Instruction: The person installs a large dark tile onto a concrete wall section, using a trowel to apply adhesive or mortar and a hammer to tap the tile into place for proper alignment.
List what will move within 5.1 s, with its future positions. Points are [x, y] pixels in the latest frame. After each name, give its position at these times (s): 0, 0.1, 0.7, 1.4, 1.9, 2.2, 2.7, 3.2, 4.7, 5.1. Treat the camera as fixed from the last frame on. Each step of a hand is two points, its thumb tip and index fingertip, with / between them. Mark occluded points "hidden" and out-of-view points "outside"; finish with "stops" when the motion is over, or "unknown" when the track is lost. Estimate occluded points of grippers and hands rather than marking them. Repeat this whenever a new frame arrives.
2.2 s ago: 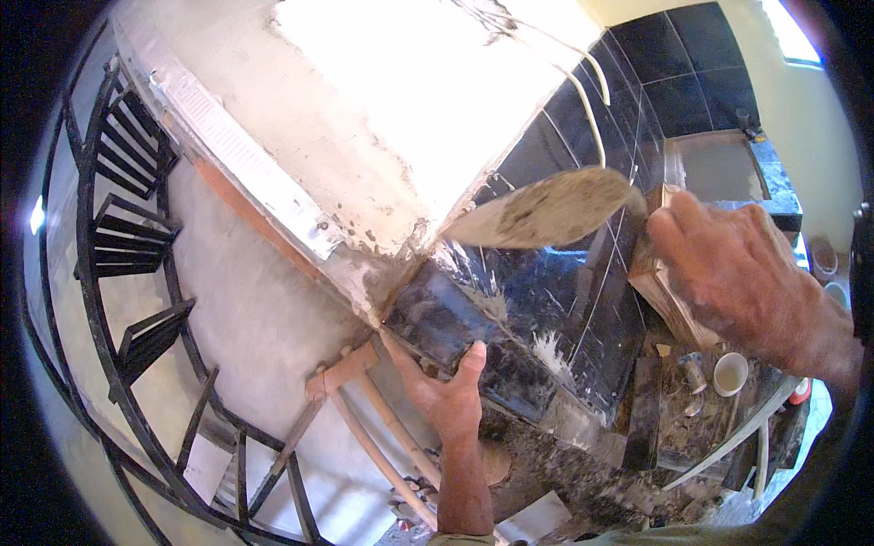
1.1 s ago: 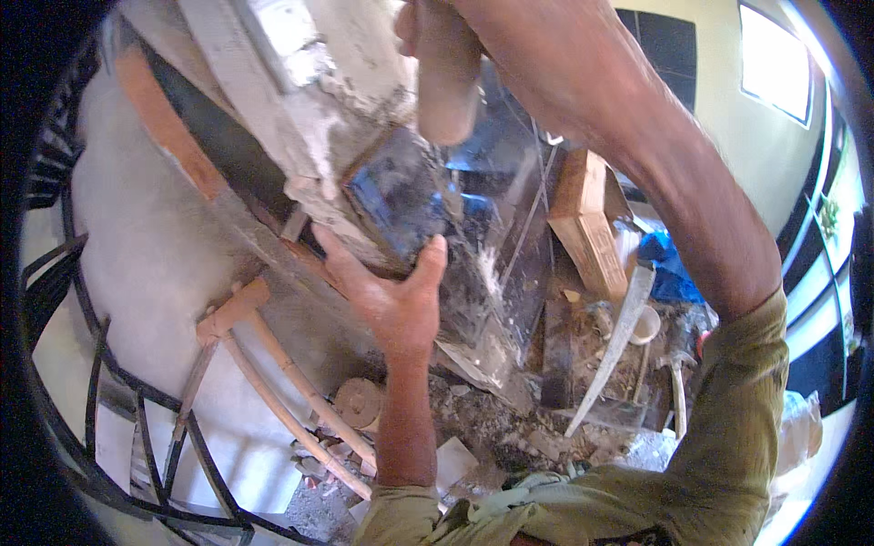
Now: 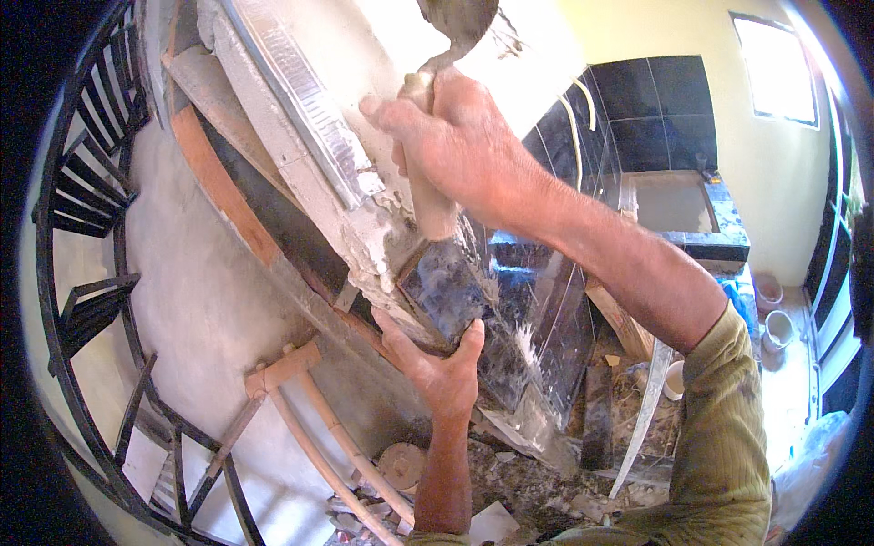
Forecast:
wooden-handled trowel: [440, 57] [444, 48] [540, 76] [673, 237] [668, 253] [668, 240] [679, 252] [675, 243] [679, 257] [690, 245]
right hand: [377, 113]/[415, 135] [379, 109]/[416, 125] [503, 46]/[528, 104] [540, 244]/[548, 217] [513, 265]/[532, 234] [518, 260]/[531, 231] [530, 261]/[548, 226] [603, 220]/[579, 216] [531, 243]/[541, 210] [525, 231]/[534, 206]

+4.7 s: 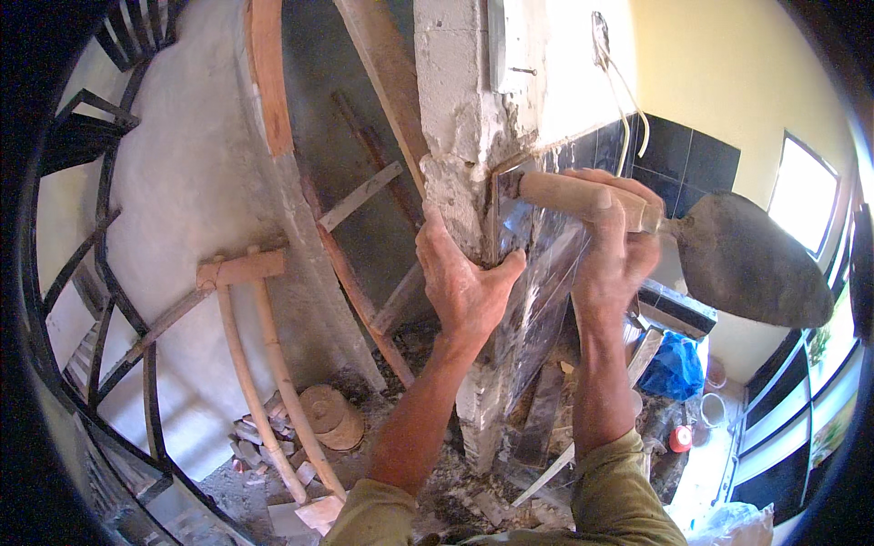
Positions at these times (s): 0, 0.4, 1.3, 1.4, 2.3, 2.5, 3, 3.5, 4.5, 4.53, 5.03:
wooden-handled trowel: [717, 246] [724, 243] [729, 315] [714, 340] [609, 439] [614, 433] [622, 402] [624, 387] [633, 476] [632, 473] [624, 467]
narrow dark tile: [509, 232] [512, 230] [498, 233] [495, 232] [460, 258] [465, 260] [451, 255] [461, 250] [492, 249] [493, 248] [502, 234]
left hand: [512, 252]/[428, 202] [516, 255]/[431, 203] [501, 247]/[434, 199] [500, 249]/[433, 202] [491, 287]/[427, 248] [495, 288]/[447, 250] [488, 292]/[434, 249] [501, 291]/[447, 251] [508, 252]/[415, 214] [506, 246]/[417, 206] [514, 231]/[444, 177]
right hand: [617, 192]/[622, 177] [612, 183]/[614, 173] [634, 257]/[643, 244] [628, 293]/[638, 280] [538, 401]/[565, 378] [534, 391]/[568, 367] [531, 365]/[573, 337] [534, 355]/[573, 330] [565, 467]/[570, 454] [564, 467]/[568, 455] [560, 469]/[562, 461]

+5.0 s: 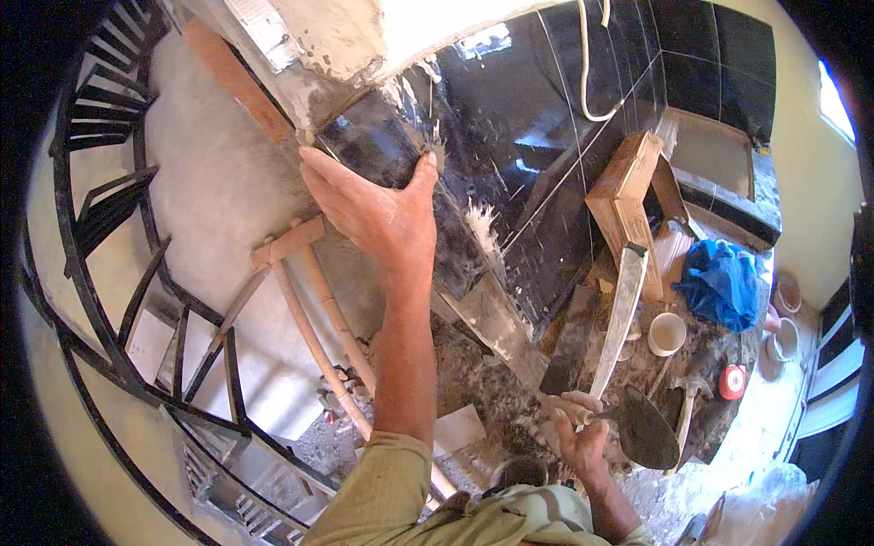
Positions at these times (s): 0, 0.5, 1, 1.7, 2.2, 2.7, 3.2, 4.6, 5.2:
wooden-handled trowel: [634, 420] [641, 420] [646, 426] [654, 427] [679, 441] [702, 414] [675, 401] [665, 350] [368, 354]
narrow dark tile: [396, 171] [394, 173] [399, 176] [409, 185] [407, 187] [394, 195] [400, 195] [430, 244] hidden
long pale straightedge: [621, 317] [621, 317] [621, 317] [621, 317] [621, 317] [621, 317] [621, 317] [621, 317] [395, 350]
left hand: [425, 160]/[300, 150] [436, 180]/[322, 177] [451, 203]/[343, 208] [468, 255]/[372, 254] [444, 204]/[350, 194] [434, 206]/[376, 204] [442, 203]/[370, 178] [503, 389]/[418, 323] [410, 437]/[404, 424]
right hand: [558, 413]/[561, 403] [570, 412]/[578, 397] [577, 417]/[579, 408] [587, 418]/[585, 412] [613, 427]/[615, 422] [651, 434]/[659, 427] [639, 436]/[644, 435] [579, 389]/[587, 369] [366, 425]/[362, 407]

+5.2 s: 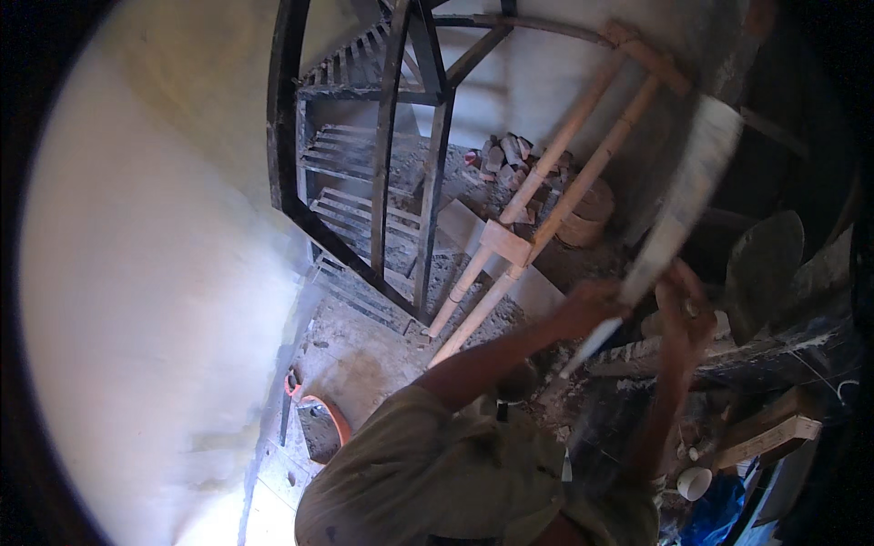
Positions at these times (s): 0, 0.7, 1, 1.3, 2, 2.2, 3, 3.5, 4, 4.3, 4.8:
wooden-handled trowel: [755, 284] [683, 344] [637, 371] [628, 385] [571, 412] [567, 413] [716, 520] [760, 483] [764, 465] stops
long pale straightedge: [662, 239] [528, 109] [597, 115] [660, 130] [683, 143] [816, 395] stops
left hand: [619, 312]/[625, 296] [537, 103]/[537, 104] [606, 119]/[606, 120] [667, 133]/[667, 133] [669, 137]/[678, 130] [671, 193]/[665, 180] [832, 315]/[836, 210] [828, 301]/[843, 215] stops
right hand: [665, 288]/[672, 270] [630, 342]/[636, 335] [614, 382]/[621, 377] [602, 403]/[608, 402] [542, 411]/[548, 417] [536, 412]/[540, 419] [759, 452]/[762, 442] [797, 407]/[798, 401] [799, 380]/[801, 374] stops

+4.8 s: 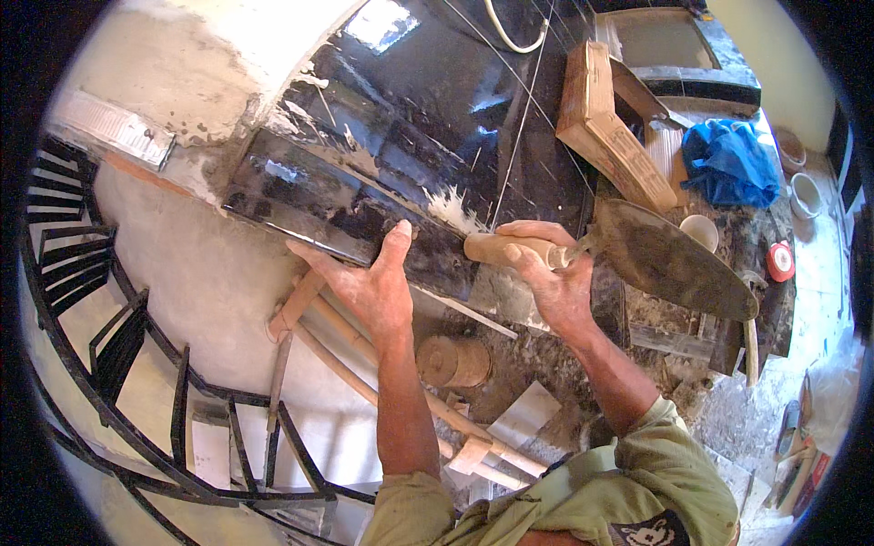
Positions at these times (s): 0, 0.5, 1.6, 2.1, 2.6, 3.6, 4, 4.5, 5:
wooden-handled trowel: [639, 251] [643, 255] [644, 272] [642, 263] [651, 252] [616, 165] [594, 144] [600, 63] [561, 37]
narrow dark tile: [348, 218] [349, 209] [351, 200] [350, 196] [353, 197] [347, 205] [348, 197] [336, 188] [345, 183]
left hand: [403, 224]/[304, 228] [402, 224]/[304, 229] [435, 237]/[327, 246] [435, 237]/[324, 244] [434, 236]/[326, 245] [386, 216]/[284, 226] [392, 211]/[291, 223] [348, 182]/[252, 214] [362, 181]/[261, 209]
right hand: [515, 252]/[515, 232] [520, 257]/[520, 238] [517, 258]/[524, 234] [508, 256]/[515, 232] [514, 248]/[522, 225] [405, 172]/[413, 138] [392, 163]/[395, 131] [360, 84]/[366, 63] [333, 81]/[355, 69]

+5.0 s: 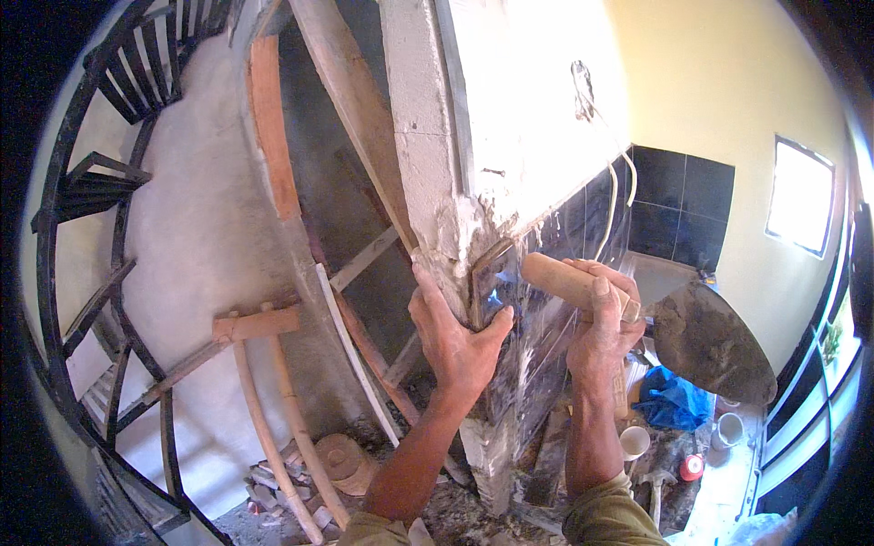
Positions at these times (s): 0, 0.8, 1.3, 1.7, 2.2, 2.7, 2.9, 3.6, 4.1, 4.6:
wooden-handled trowel: [683, 334] [688, 349] [669, 343] [676, 385] [653, 387] [646, 389] [647, 390] [645, 401] [660, 402] [566, 518]
narrow dark tile: [498, 307] [494, 301] [487, 304] [484, 308] [466, 315] [471, 320] [472, 316] [474, 317] [485, 318] [481, 322]
left hand: [503, 312]/[415, 268] [497, 308]/[411, 264] [495, 302]/[407, 260] [495, 313]/[398, 278] [493, 344]/[414, 304] [490, 346]/[421, 301] [494, 346]/[419, 303] [494, 362]/[418, 323] [502, 363]/[423, 320] [498, 369]/[420, 328]
right hand: [597, 280]/[586, 268] [601, 294]/[594, 279] [575, 293]/[572, 281] [596, 334]/[593, 326] [566, 345]/[567, 331] [553, 348]/[563, 332] [562, 349]/[567, 334] [556, 363]/[559, 348] [592, 374]/[582, 367] [579, 510]/[584, 515]

